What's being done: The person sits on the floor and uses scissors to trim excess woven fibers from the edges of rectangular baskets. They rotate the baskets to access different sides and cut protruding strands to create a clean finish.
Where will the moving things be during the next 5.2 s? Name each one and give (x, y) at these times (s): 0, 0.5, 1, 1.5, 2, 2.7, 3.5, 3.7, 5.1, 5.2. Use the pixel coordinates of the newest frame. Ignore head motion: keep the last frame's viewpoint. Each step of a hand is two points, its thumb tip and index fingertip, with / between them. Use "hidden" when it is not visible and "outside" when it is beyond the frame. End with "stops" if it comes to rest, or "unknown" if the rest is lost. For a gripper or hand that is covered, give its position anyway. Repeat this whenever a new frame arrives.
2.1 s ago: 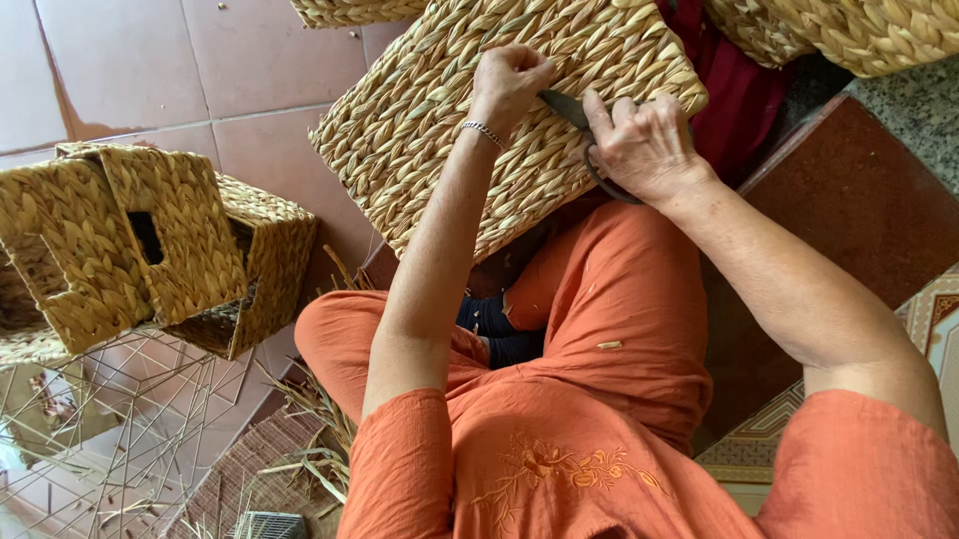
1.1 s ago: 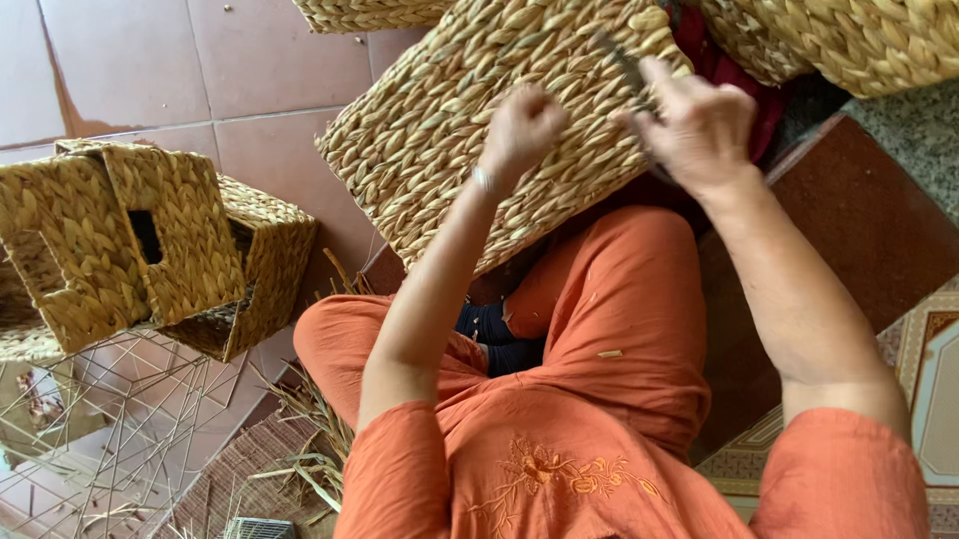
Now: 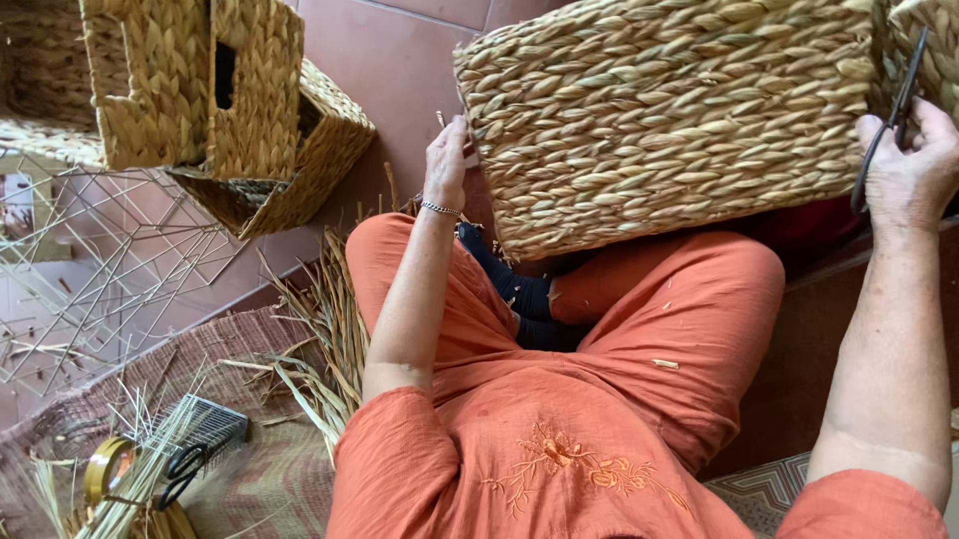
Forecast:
rectangular woven basket: (667, 120) (654, 108) (623, 92) (529, 67) (524, 106) (580, 135) (688, 120) (733, 123) (726, 162) (728, 162)
large black scissors: (896, 120) (864, 95) (844, 84) (649, 169) (726, 155) (673, 310) (847, 294) outside (697, 213) (696, 204)
left hand: (460, 116)/(479, 118) (464, 112)/(465, 119) (423, 107)/(429, 110) (507, 148)/(505, 145) (554, 167)/(550, 161) (665, 196)/(654, 195) (767, 200)/(779, 185) (811, 230)/(839, 218) (568, 168)/(568, 154) (568, 175)/(571, 157)
right hand: (866, 123)/(894, 103) (839, 106)/(860, 87) (818, 84)/(836, 76) (668, 122)/(650, 117) (721, 149)/(717, 138) (756, 329)/(621, 285) (886, 311)/(791, 258) (940, 237)/outside (649, 251)/(677, 164) (648, 247)/(669, 158)

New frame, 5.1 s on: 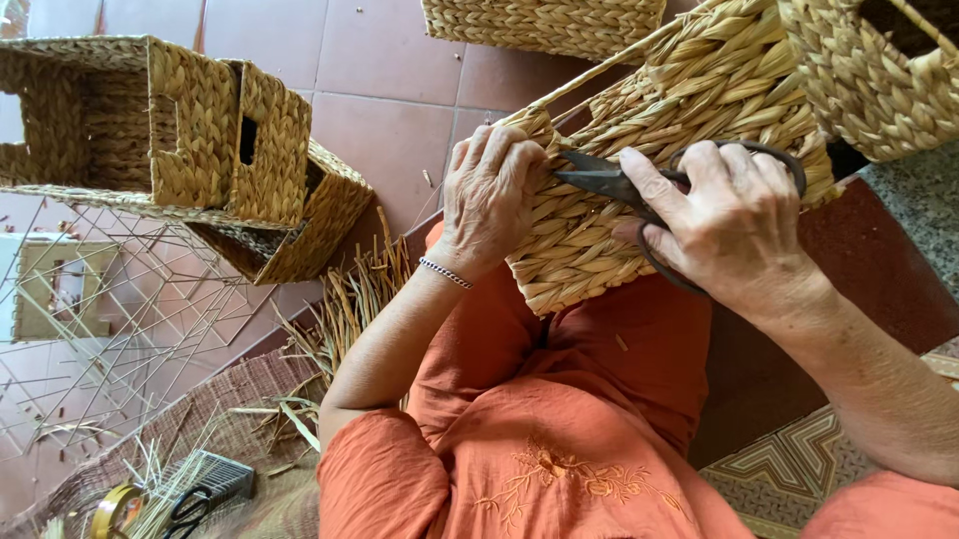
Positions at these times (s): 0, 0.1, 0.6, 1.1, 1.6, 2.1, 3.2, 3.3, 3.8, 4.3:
rectangular woven basket: (667, 157) (668, 157) (674, 159) (654, 157) (639, 161) (645, 160) (631, 161) stops
large black scissors: (647, 192) (645, 185) (647, 190) (685, 160) (788, 152) (764, 181) (600, 223) (584, 223) (599, 227) (585, 221)
left hand: (542, 167)/(541, 153) (543, 172)/(544, 155) (540, 168)/(546, 152) (455, 162)/(448, 129) (493, 181)/(488, 131) (505, 169)/(502, 161) (496, 191)/(500, 148) (500, 193)/(500, 152) (497, 190)/(512, 149) (496, 194)/(511, 152)
right hand: (616, 230)/(626, 154) (615, 227)/(619, 150) (605, 224)/(614, 146) (647, 198)/(688, 119) (740, 190)/(781, 126) (722, 209)/(768, 149) (609, 258)/(595, 200) (596, 256)/(576, 202) (613, 260)/(591, 204) (592, 235)/(572, 199)

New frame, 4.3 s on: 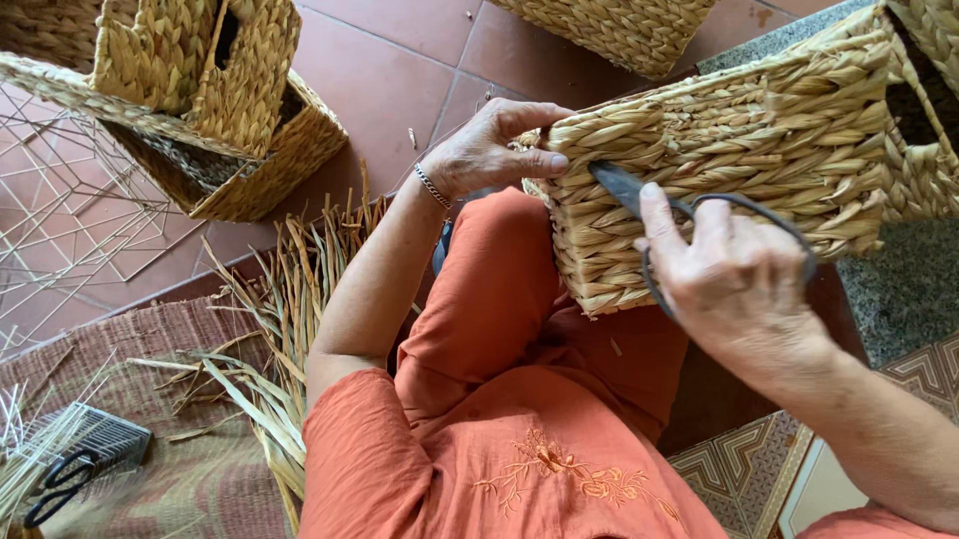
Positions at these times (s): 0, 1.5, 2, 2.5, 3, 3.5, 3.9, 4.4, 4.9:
rectangular woven basket: (716, 165) (742, 182) (734, 188) (737, 190) (749, 191) (741, 178) (752, 180) (761, 181) (786, 188)
large black scissors: (659, 213) (838, 240) (833, 247) (811, 232) (786, 231) (831, 278) (816, 281) (810, 276) (877, 267)
left hand: (563, 166)/(580, 125) (629, 121)/(635, 81) (761, 162)/(754, 164) (754, 144)/(750, 148) (781, 142)/(777, 145) (722, 231)/(716, 213) (730, 219)/(736, 212) (747, 206)/(744, 206) (652, 131)/(669, 159)
right hand: (662, 229)/(653, 187) (798, 264)/(859, 213) (800, 275)/(855, 220) (785, 261)/(834, 201) (750, 249)/(806, 193) (791, 325)/(852, 258) (778, 318)/(827, 249) (776, 305)/(823, 237) (821, 299)/(887, 245)

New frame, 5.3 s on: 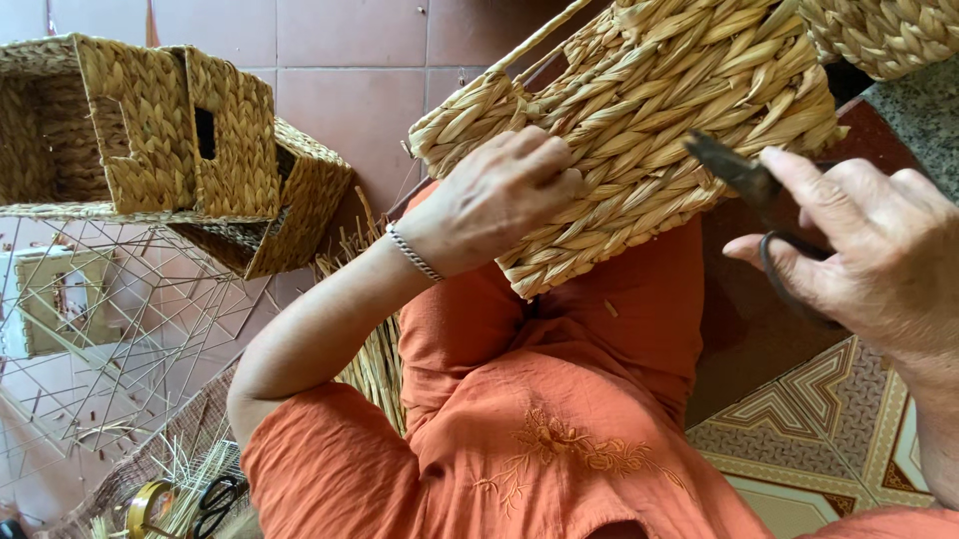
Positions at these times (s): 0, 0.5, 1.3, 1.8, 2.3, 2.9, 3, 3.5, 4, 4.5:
rectangular woven basket: (626, 132) (629, 135) (630, 138) (625, 142) (621, 127) (637, 112) (628, 116) (621, 112) (622, 128) (612, 138)
large black scissors: (767, 198) (696, 225) (651, 240) (851, 172) (806, 233) (833, 186) (846, 169) (857, 160) (845, 123) (810, 216)
left hand: (561, 192)/(580, 178) (554, 186)/(558, 178) (529, 174)/(523, 162) (459, 237)/(452, 221) (680, 189)/(709, 159) (658, 214)/(659, 211) (663, 193)/(662, 195) (704, 85)/(726, 60) (546, 15)/(536, 46) (567, 193)/(557, 205)
right hand: (735, 253)/(773, 159) (679, 278)/(695, 187) (633, 271)/(649, 184) (790, 199)/(858, 126) (761, 291)/(819, 201) (774, 232)/(852, 147) (787, 221)/(876, 140) (799, 198)/(878, 123) (844, 131)/(817, 112) (786, 232)/(789, 193)

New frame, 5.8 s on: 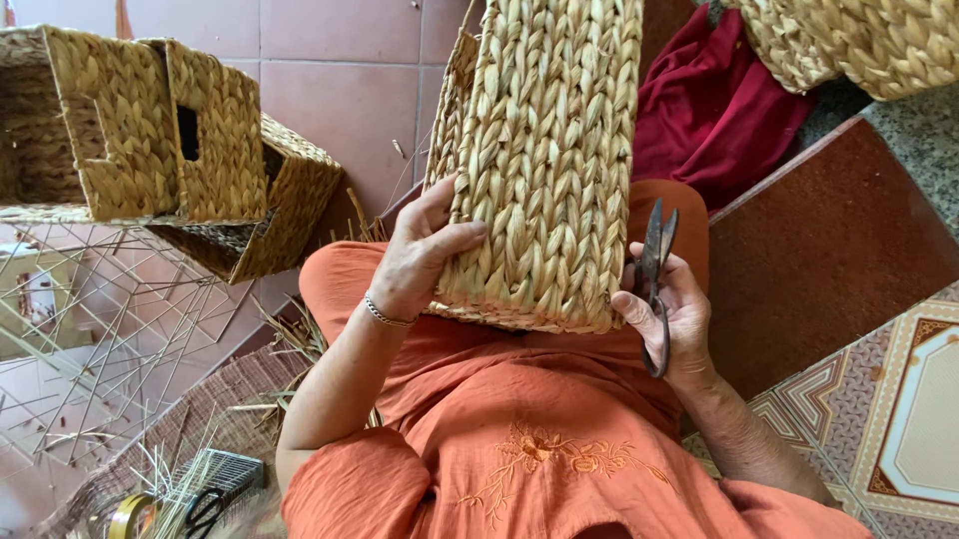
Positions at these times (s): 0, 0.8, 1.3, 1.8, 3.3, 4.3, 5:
rectangular woven basket: (539, 165) (601, 167) (667, 179) (641, 178) (646, 163) (649, 199) (766, 192)
large black scissors: (652, 281) (704, 291) (731, 356) (950, 214) (922, 201) (925, 286) (943, 467)
left hand: (480, 228)/(488, 181) (517, 337)/(564, 264) (519, 333)/(587, 289) (504, 358)/(543, 312) (694, 280)/(696, 262) (426, 216)/(406, 150) (505, 149)/(467, 29)
right hand: (618, 300)/(639, 254) (693, 282)/(691, 264) (733, 328)/(711, 314) (914, 214)/(933, 177) (869, 198)/(907, 183) (897, 268)/(917, 250) outside

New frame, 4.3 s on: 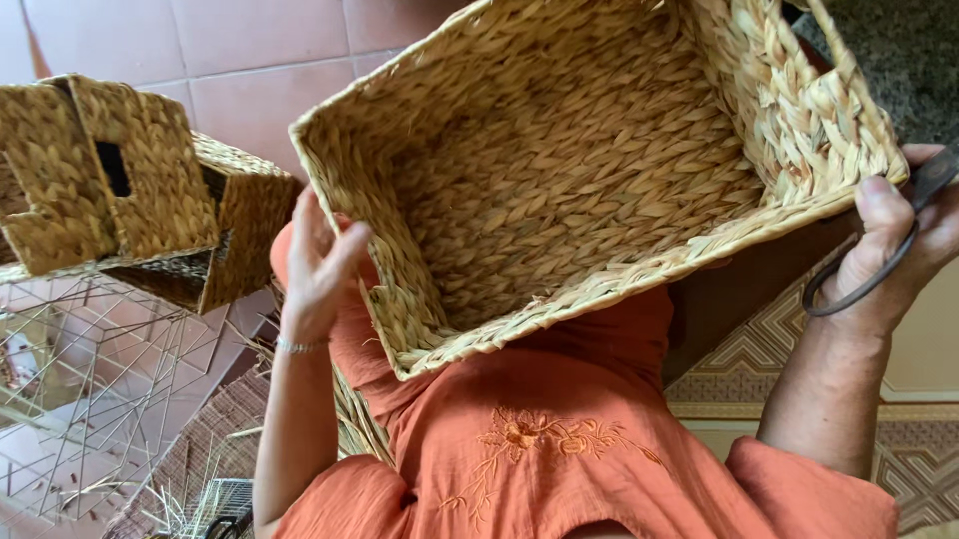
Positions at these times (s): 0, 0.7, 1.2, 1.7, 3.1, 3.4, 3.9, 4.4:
rectangular woven basket: (592, 168) (711, 139) (814, 151) (810, 147) (743, 132) (741, 134) (735, 138) (723, 146)
large black scissors: (904, 210) (944, 403) outside (902, 348) (684, 182) (669, 186) (734, 191) (697, 197)
left hand: (367, 228)/(334, 162) (431, 142)/(358, 20) (598, 66)/outside (583, 47)/outside (638, 123)/(639, 125) (642, 127)/(639, 127) (645, 124)/(660, 111) (623, 136)/(652, 123)
right hand: (871, 195)/(892, 170) outside (940, 359)/outside (853, 317)/(908, 319) (659, 212)/(689, 164) (665, 199)/(680, 169) (694, 223)/(745, 166) (684, 224)/(708, 169)

